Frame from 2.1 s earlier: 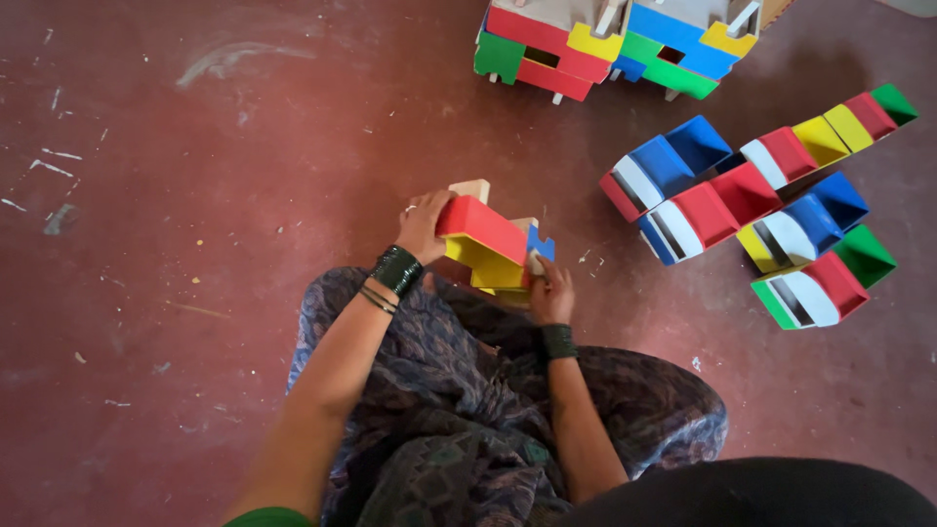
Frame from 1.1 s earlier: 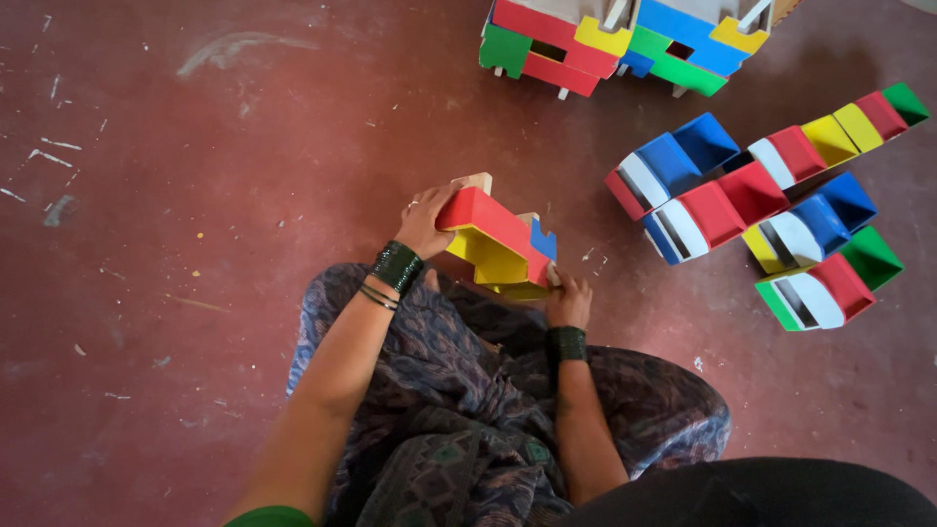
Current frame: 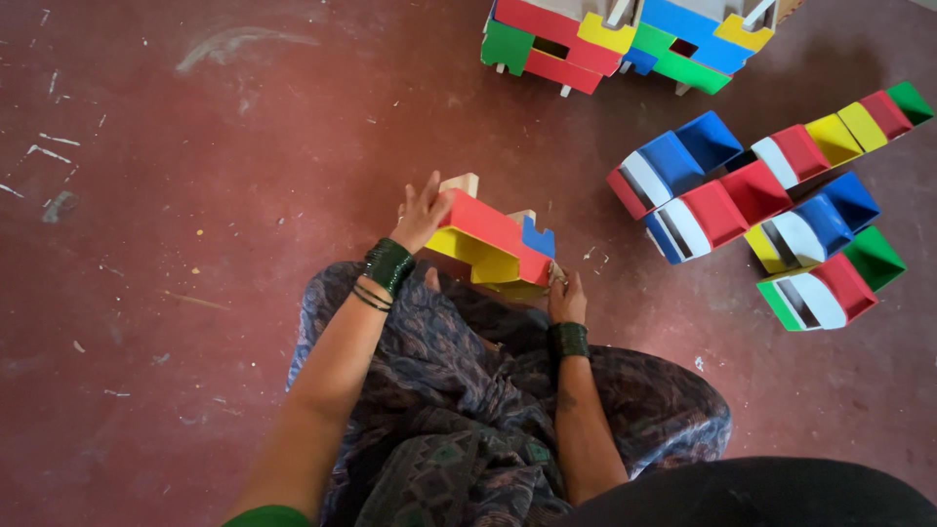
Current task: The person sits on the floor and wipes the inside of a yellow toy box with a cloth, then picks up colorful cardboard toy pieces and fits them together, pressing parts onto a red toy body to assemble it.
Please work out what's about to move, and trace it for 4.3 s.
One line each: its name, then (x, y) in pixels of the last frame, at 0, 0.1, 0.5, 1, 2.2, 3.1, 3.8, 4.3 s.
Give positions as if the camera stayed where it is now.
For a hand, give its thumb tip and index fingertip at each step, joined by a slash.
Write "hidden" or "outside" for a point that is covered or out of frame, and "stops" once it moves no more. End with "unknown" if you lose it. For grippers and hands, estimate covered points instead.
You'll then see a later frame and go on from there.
small crumpled whitish cloth: (556, 274) (555, 274) (551, 286) (558, 284) (545, 292) (550, 295) (581, 256) (551, 253)
left hand: (457, 200)/(437, 169) (455, 197)/(437, 180) (459, 211)/(462, 203) (459, 200)/(462, 187) (454, 205)/(426, 168) (455, 207)/(423, 168) (461, 210)/(434, 169) (463, 210)/(437, 168)
right hand: (557, 271)/(560, 260) (556, 272)/(556, 261) (550, 275)/(552, 260) (560, 274)/(557, 266) (545, 273)/(541, 264) (546, 281)/(543, 263) (582, 260)/(595, 245) (547, 252)/(551, 240)

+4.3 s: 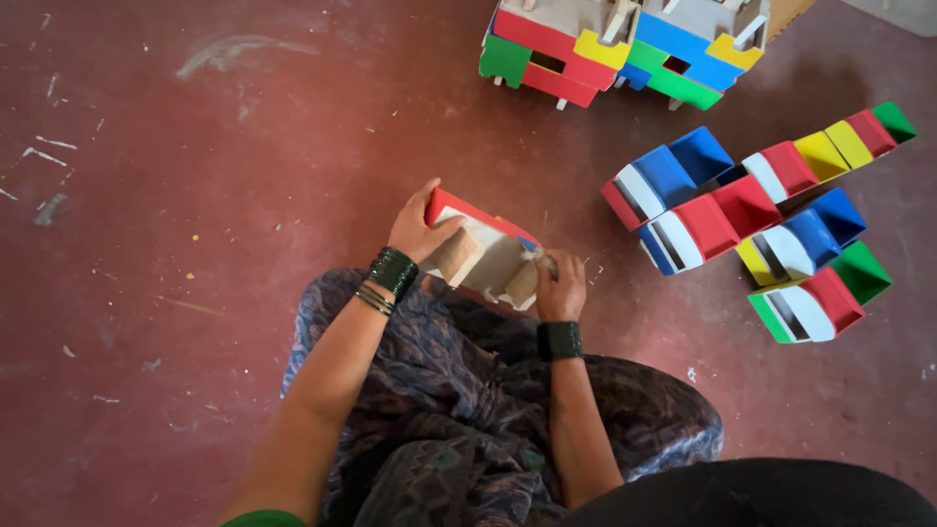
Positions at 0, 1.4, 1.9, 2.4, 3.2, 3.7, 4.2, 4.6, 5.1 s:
small crumpled whitish cloth: (546, 263) (490, 278) hidden hidden hidden hidden (569, 277) hidden hidden
left hand: (460, 220)/(435, 178) (453, 213)/(422, 180) (452, 213)/(422, 179) (450, 209)/(419, 178) (442, 199)/(408, 177) (452, 201)/(412, 177) (452, 201)/(414, 170) (457, 199)/(438, 172) (451, 182)/(455, 171)
right hand: (542, 262)/(546, 251) (489, 287)/(487, 268) (481, 265)/(498, 218) (471, 309)/(471, 269) (485, 287)/(490, 253) (487, 289)/(483, 275) (576, 277)/(573, 254) (535, 279)/(539, 290) (530, 287)/(534, 289)

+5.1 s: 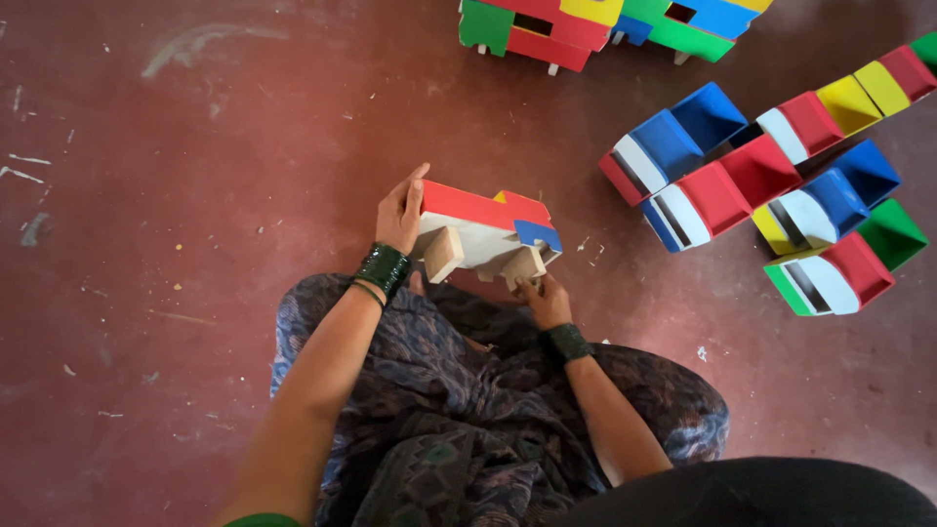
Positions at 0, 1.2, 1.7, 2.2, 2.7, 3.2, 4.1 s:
left hand: (417, 181)/(424, 167) (424, 196)/(435, 191) (419, 189)/(431, 187) (454, 216)/(465, 205) (455, 216)/(465, 205) (452, 216)/(462, 205) (462, 224)/(470, 206)
right hand: (519, 281)/(525, 281) (533, 289)/(526, 263) (562, 275)/(564, 258) (544, 276)/(531, 244) (539, 268)/(526, 234) (535, 285)/(524, 252) (525, 268)/(531, 238)

